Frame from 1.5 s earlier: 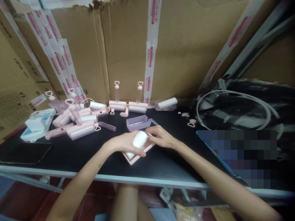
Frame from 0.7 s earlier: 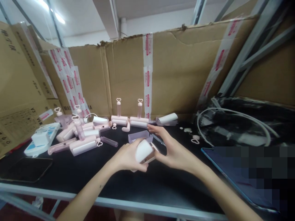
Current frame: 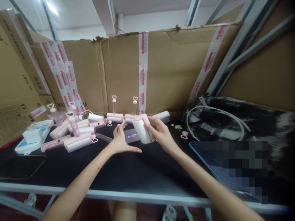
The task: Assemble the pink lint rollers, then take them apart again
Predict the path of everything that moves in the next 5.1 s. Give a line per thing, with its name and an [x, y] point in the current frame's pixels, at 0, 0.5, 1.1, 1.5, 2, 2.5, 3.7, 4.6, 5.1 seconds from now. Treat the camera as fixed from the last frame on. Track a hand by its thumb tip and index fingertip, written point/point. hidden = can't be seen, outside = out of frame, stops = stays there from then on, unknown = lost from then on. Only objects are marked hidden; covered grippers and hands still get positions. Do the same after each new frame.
pink lint roller head with white roll: [144, 129] [137, 138] [135, 141] [137, 143] [136, 144] [136, 146] [137, 145] [135, 147] [132, 148]
clear purple roller cover: [132, 136] [140, 151] [138, 152] [138, 154] [137, 154] [137, 156] [139, 155] [137, 157] [134, 157]
blue smartphone: [220, 169] [220, 169] [220, 169] [220, 169] [220, 169] [220, 169] [220, 169] [219, 170] [216, 180]
left hand: [140, 151]/[126, 122] [131, 154]/[129, 132] [131, 155]/[130, 135] [131, 155]/[131, 137] [131, 155]/[130, 140] [131, 156]/[130, 140] [131, 157]/[132, 139] [131, 156]/[129, 141] [132, 156]/[130, 145]
right hand: [145, 124]/[144, 119] [136, 136]/[131, 130] [134, 140]/[129, 133] [134, 142]/[129, 135] [134, 145]/[128, 136] [227, 164]/[221, 149] [203, 155]/[194, 154] [215, 181]/[239, 161] [249, 176]/[234, 163]

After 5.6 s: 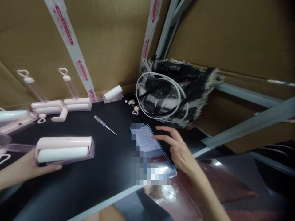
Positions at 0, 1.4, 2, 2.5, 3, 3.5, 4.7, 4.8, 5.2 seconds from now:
pink lint roller head with white roll: [64, 150] [67, 149] [74, 148] [58, 150] [67, 153] [73, 149] [79, 149] [76, 151] [65, 151]
clear purple roller cover: [67, 161] [70, 159] [76, 159] [80, 154] [74, 160] [75, 155] [80, 158] [78, 159] [67, 159]
clear pink handle tube: [21, 148] [21, 148] [21, 148] [21, 148] [21, 148] [8, 149] [69, 132] [66, 133] [43, 140]
blue smartphone: [153, 152] [150, 153] [160, 143] [158, 141] stops
left hand: [61, 162]/[66, 148] [62, 161]/[65, 144] [63, 164]/[66, 138] [66, 165]/[69, 136] [64, 169]/[66, 143] [65, 163]/[68, 134] [65, 168]/[68, 144] [64, 169]/[68, 144] [49, 173]/[57, 140]
right hand: [172, 148]/[153, 138] [150, 180]/[170, 151] [156, 157]/[165, 134] [52, 151]/[58, 137] [63, 155]/[59, 142] outside/[18, 147] [51, 135]/[65, 126] [49, 138]/[63, 129] [69, 126]/[75, 116]

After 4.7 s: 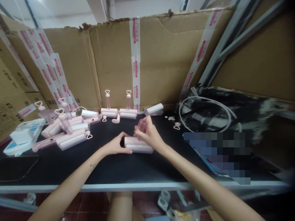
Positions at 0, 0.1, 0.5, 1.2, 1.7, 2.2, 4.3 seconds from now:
pink lint roller head with white roll: [138, 144] [137, 144] [130, 142] [136, 145] [130, 144] [127, 146] [129, 148]
clear purple roller cover: [139, 150] [138, 150] [130, 148] [136, 151] [130, 149] [126, 152] [128, 153]
clear pink handle tube: [142, 128] [140, 128] [131, 128] [133, 128] [131, 128] [127, 130] [128, 131]
pink heart-loop handle cap: [104, 118] [104, 118] [104, 118] [104, 118] [104, 118] [101, 118] [130, 118]
left hand: [131, 153]/[129, 139] [131, 153]/[129, 139] [122, 152]/[123, 134] [145, 122]/[132, 127] [143, 122]/[133, 127] [137, 125]/[129, 130] [140, 127]/[138, 121]
right hand: [134, 127]/[140, 124] [133, 128]/[140, 126] [149, 124]/[150, 119] [154, 144]/[154, 137] [130, 114]/[129, 113] [99, 123]/[98, 121] [125, 122]/[126, 122]

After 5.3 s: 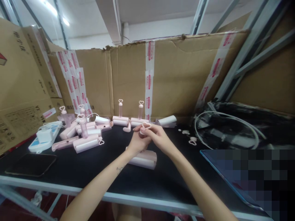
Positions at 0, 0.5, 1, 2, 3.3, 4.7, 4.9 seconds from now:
pink lint roller head with white roll: [143, 158] hidden hidden [150, 164] [143, 154] [174, 129] [174, 129]
clear purple roller cover: [142, 165] hidden hidden [157, 176] [148, 160] [177, 134] [177, 134]
clear pink handle tube: [143, 141] hidden hidden [149, 145] [143, 140] [173, 117] [173, 117]
pink heart-loop handle cap: [145, 128] [136, 130] [142, 128] [149, 129] [143, 126] [176, 106] [176, 106]
right hand: [141, 128]/[136, 130] [135, 131]/[133, 136] [140, 128]/[137, 134] [154, 123]/[140, 121] [144, 165]/[142, 147] [127, 130]/[129, 128] [122, 123]/[123, 117]

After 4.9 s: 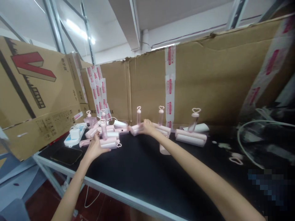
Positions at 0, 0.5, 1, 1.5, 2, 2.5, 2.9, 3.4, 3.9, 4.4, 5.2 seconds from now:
pink lint roller head with white roll: [191, 138] [191, 138] [191, 138] [191, 138] [196, 139] [181, 143] [182, 144] [186, 146] [175, 140] [169, 135] [165, 135]
clear purple roller cover: [190, 142] [190, 142] [190, 142] [190, 142] [195, 144] [182, 147] [182, 149] [187, 150] [175, 143] [169, 138] [165, 139]
clear pink handle tube: [193, 125] [193, 125] [193, 125] [193, 125] [201, 127] [184, 130] [183, 131] [188, 131] [175, 127] [168, 122] [166, 123]
pink heart-loop handle cap: [196, 113] [196, 113] [196, 113] [196, 113] [204, 115] [185, 117] [184, 118] [190, 118] [177, 115] [170, 112] [166, 112]
assembled pink lint roller: [138, 129] [147, 126] stops
assembled pink lint roller: [161, 130] [161, 130] [161, 130] [168, 130] [165, 131] [165, 131] [164, 130] stops
assembled pink lint roller: [108, 143] [128, 142] [149, 134] [147, 131] [148, 133] [145, 132] stops
empty pink roller frame: [165, 149] [165, 149] [163, 148] [157, 153] [157, 153] [157, 153] [157, 153] [157, 153] [157, 153] [157, 153] [148, 149]
white sticky paper roll: [201, 128] [201, 128] [201, 128] [201, 128] [201, 128] [201, 128] [201, 128] [201, 128] [201, 128] [200, 132] [172, 151]
clear purple roller cover: [197, 135] [197, 135] [197, 135] [197, 135] [197, 135] [197, 135] [197, 135] [197, 135] [197, 135] [193, 136] [169, 157]
left hand: [109, 148]/[101, 134] [127, 149]/[123, 138] [149, 139]/[146, 129] [148, 137]/[140, 125] [153, 138]/[151, 130] [155, 146]/[154, 140] [168, 133]/[172, 131] [179, 148]/[178, 133] [169, 140]/[170, 133] [166, 134]/[164, 128] [145, 155]/[147, 149]
right hand: [140, 129]/[141, 123] [150, 126]/[150, 121] [173, 153]/[160, 148] [170, 130]/[170, 125] [202, 143]/[207, 135] [188, 147]/[186, 138] [191, 151]/[184, 139] [174, 132]/[173, 128] [191, 121]/[190, 118] [196, 138]/[196, 134] [179, 160]/[173, 153]

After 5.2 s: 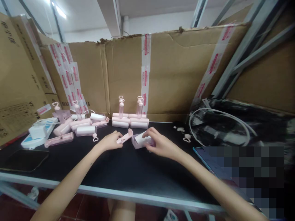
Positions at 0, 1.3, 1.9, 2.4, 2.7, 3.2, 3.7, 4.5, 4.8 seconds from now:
empty pink roller frame: [124, 138] [120, 142] [120, 142] [120, 142] [120, 142] [120, 142] [120, 142] [120, 142] hidden
white sticky paper roll: [143, 138] [151, 135] [134, 154] [133, 158] [133, 158] [132, 157] [130, 159] [126, 161] [121, 148]
clear purple roller cover: [141, 144] [146, 145] [145, 140] stops
round pink roll end cap: hidden [149, 145] [149, 145] [148, 142] [150, 131] [131, 149] [131, 150] [127, 152] [121, 145]
round pink roll end cap: hidden hidden hidden [142, 152] [142, 152] [142, 152] [142, 152] [142, 135] [139, 133]
right hand: [149, 144]/[145, 139] [149, 134]/[151, 119] [142, 133]/[145, 134] [144, 136]/[147, 137] [148, 124]/[145, 128] [130, 139]/[128, 138] [140, 126]/[136, 128] [140, 128]/[138, 124] [138, 129]/[134, 124]

